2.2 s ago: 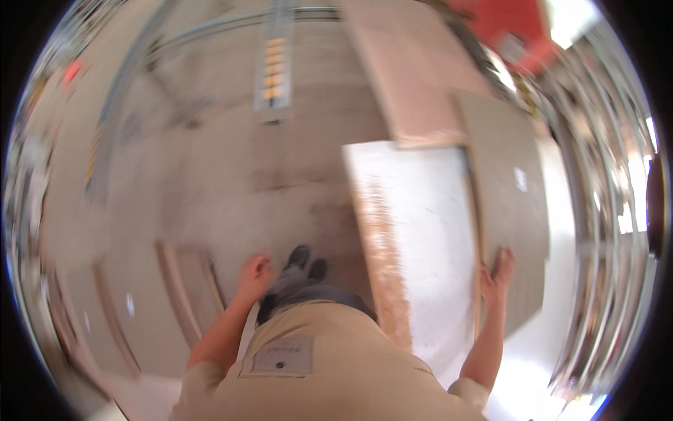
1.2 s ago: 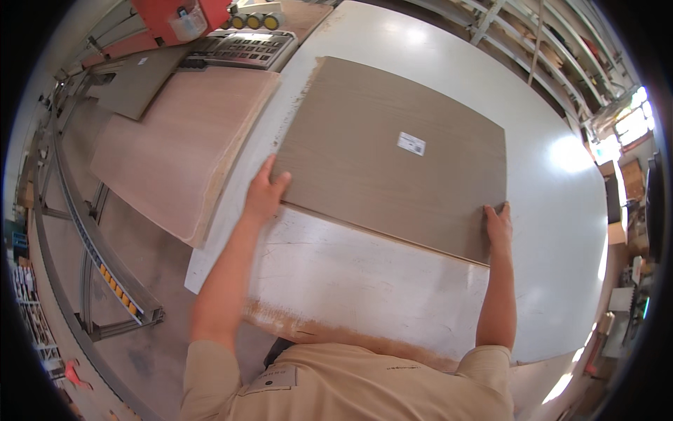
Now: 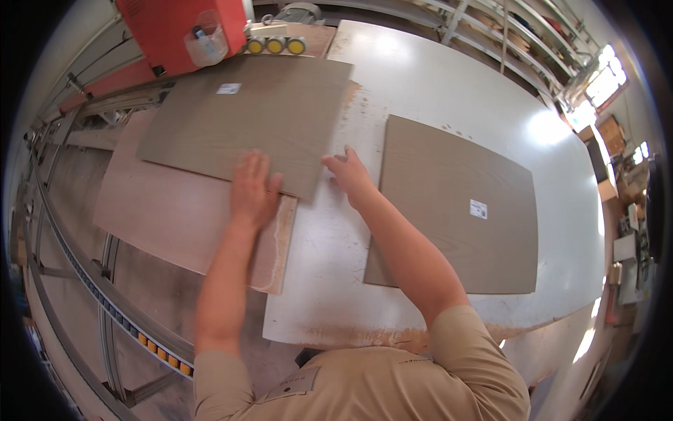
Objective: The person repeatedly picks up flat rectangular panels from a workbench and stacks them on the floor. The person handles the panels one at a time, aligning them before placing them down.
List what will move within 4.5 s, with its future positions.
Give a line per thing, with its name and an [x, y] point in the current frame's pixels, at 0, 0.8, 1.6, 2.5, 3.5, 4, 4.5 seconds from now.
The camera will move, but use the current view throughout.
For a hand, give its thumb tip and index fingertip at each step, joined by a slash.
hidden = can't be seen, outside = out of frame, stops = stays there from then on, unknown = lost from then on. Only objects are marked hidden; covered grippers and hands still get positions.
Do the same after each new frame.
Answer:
grey-brown wood-grain panel: [247, 121] [346, 181] [462, 227] [450, 229] [415, 183] stops
grey-brown wood-grain panel: hidden hidden hidden hidden [71, 225] [128, 173] [164, 167]
left hand: [275, 182]/[261, 163] [185, 172]/[191, 172] [322, 251]/[313, 240] [330, 241]/[324, 214] [113, 251]/[101, 249] [124, 229]/[116, 222] [205, 221]/[187, 207]
right hand: [329, 161]/[340, 151] [461, 256]/[459, 242] [533, 266]/[537, 254] [520, 242]/[526, 227] [255, 224]/[233, 194] [234, 207]/[242, 181] [242, 164]/[252, 160]

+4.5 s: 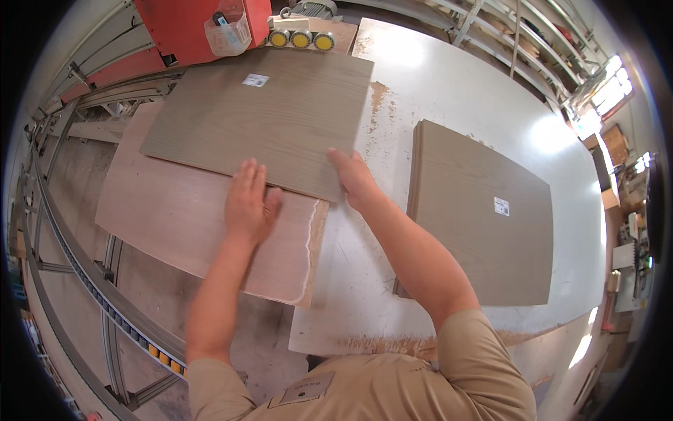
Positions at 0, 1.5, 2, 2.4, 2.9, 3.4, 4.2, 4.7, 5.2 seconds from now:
grey-brown wood-grain panel: [263, 118] [504, 245] [501, 238] [467, 252] [479, 249] [477, 312] [433, 265] [469, 273] [428, 412]
left hand: [276, 190]/[260, 167] [379, 216]/[358, 193] [400, 215]/[382, 195] [377, 296]/[361, 283] [401, 287]/[360, 290] [484, 364]/[461, 353] [437, 363]/[404, 355] [426, 358]/[409, 348] outside
right hand: [333, 150]/[340, 150] [545, 267]/[547, 253] [546, 259]/[548, 241] [500, 143]/[496, 151] [519, 176]/[514, 178] [528, 250]/[526, 231] [458, 120]/[446, 125] [510, 141]/[494, 146] [433, 290]/[408, 274]

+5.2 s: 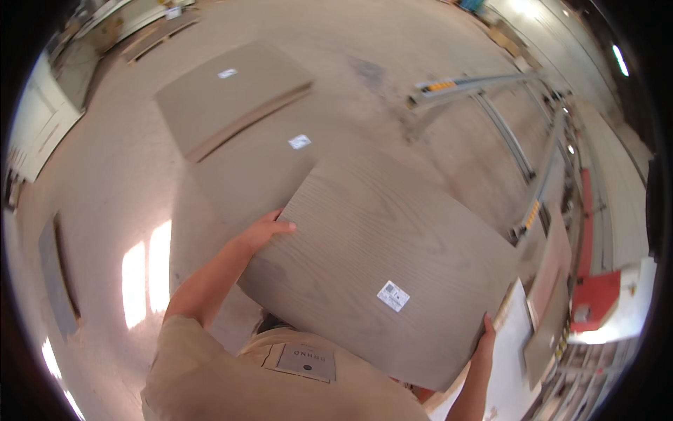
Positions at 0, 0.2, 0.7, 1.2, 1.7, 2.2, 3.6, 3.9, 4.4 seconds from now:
grey-brown wood-grain panel: [379, 263] [317, 223] [281, 177] [285, 164] [287, 171] [285, 165] [277, 144] [297, 136] [297, 136]
left hand: [294, 226]/[295, 216] [220, 225]/[217, 220] [198, 237]/[203, 244] [207, 255]/[218, 260] [226, 255]/[243, 256] [216, 255]/[234, 254] [176, 156]/[177, 169] [175, 160]/[173, 168] [246, 131]/[244, 126]
right hand: [487, 313]/[477, 310] [439, 221]/[431, 226] [351, 127]/[352, 139] [368, 123]/[365, 132] [359, 137]/[356, 148] [366, 131]/[361, 145] [312, 111]/[313, 93] [394, 238]/[397, 218] [486, 330]/[502, 321]

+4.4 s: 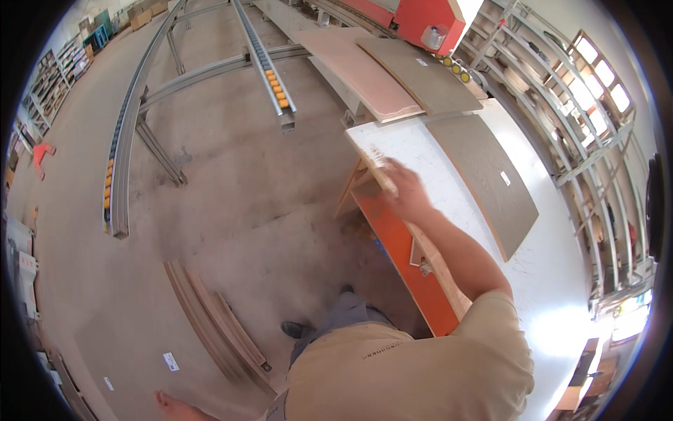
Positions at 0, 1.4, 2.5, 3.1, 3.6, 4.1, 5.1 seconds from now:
grey-brown wood-grain panel: [421, 76] [423, 68] [477, 147] [476, 161] [510, 163] stops
grey-brown wood-grain panel: hidden hidden hidden [351, 25] [351, 25] [351, 25] [435, 86]
left hand: [158, 392]/[155, 391] [374, 133]/[361, 118] [368, 133]/[358, 120] [370, 134]/[365, 122] [448, 109]/[436, 103] [450, 130]/[438, 121] [385, 55]/[380, 47]
right hand: [386, 191]/[381, 169] [402, 95]/[408, 82] [488, 220]/[487, 205] [498, 242]/[503, 228] [515, 235]/[525, 243] [518, 256]/[526, 265] [451, 133]/[458, 146]

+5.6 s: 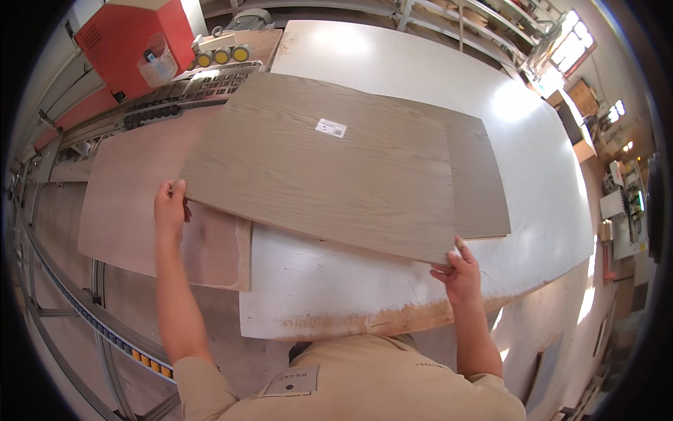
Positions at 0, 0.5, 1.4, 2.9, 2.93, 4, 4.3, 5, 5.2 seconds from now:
grey-brown wood-grain panel: [326, 163] [408, 173] [403, 172] [439, 194] stops
grey-brown wood-grain panel: hidden hidden hidden [122, 161] [122, 161] [220, 157] [264, 161] [390, 215] [431, 225]
left hand: [181, 180]/[183, 184] [283, 222]/[269, 224] [319, 169]/[306, 157] [172, 199]/[144, 200] [174, 194]/[146, 197] [174, 225]/[164, 221] [149, 214]/[157, 216] [232, 234]/[231, 222] [302, 242]/[289, 230]
right hand: [452, 252]/[454, 234] [520, 226]/[521, 220] [492, 172]/[492, 164] [321, 195]/[302, 163] [317, 192]/[300, 159] [275, 169]/[280, 163] [326, 191]/[325, 182] [511, 244]/[503, 239] [533, 229]/[525, 222]

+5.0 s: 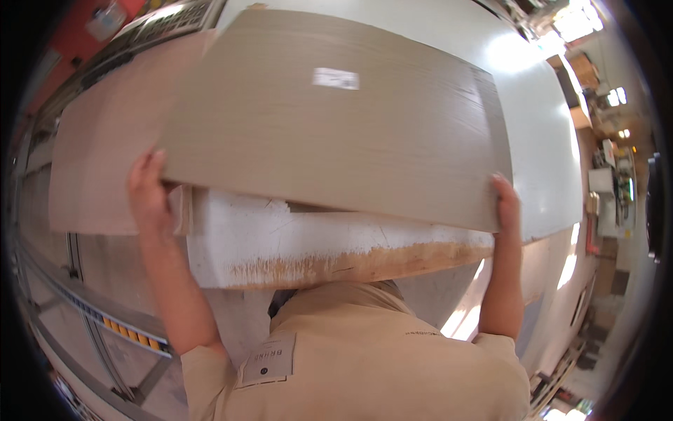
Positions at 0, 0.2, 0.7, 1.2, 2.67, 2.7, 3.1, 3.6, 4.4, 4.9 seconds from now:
grey-brown wood-grain panel: [336, 116] [383, 120] [405, 142] [382, 130] [419, 253] [419, 253] [393, 219] [396, 230] [376, 210] [365, 298]
left hand: [159, 152]/[163, 142] [231, 153]/[222, 143] [301, 138]/[283, 123] [264, 222]/[241, 220] [378, 324]/[379, 300] [378, 322]/[373, 301] [409, 313]/[383, 312] [425, 324]/[405, 311] [360, 318]/[343, 302] [403, 381]/[380, 373]
right hand: [496, 178]/[486, 172] [521, 168]/[512, 160] [510, 157]/[509, 144] [429, 31]/[429, 44] [484, 209]/[484, 203] [487, 201]/[488, 192] [429, 65]/[419, 65] [446, 71]/[437, 69] [426, 45]/[413, 43] [389, 102]/[369, 107]

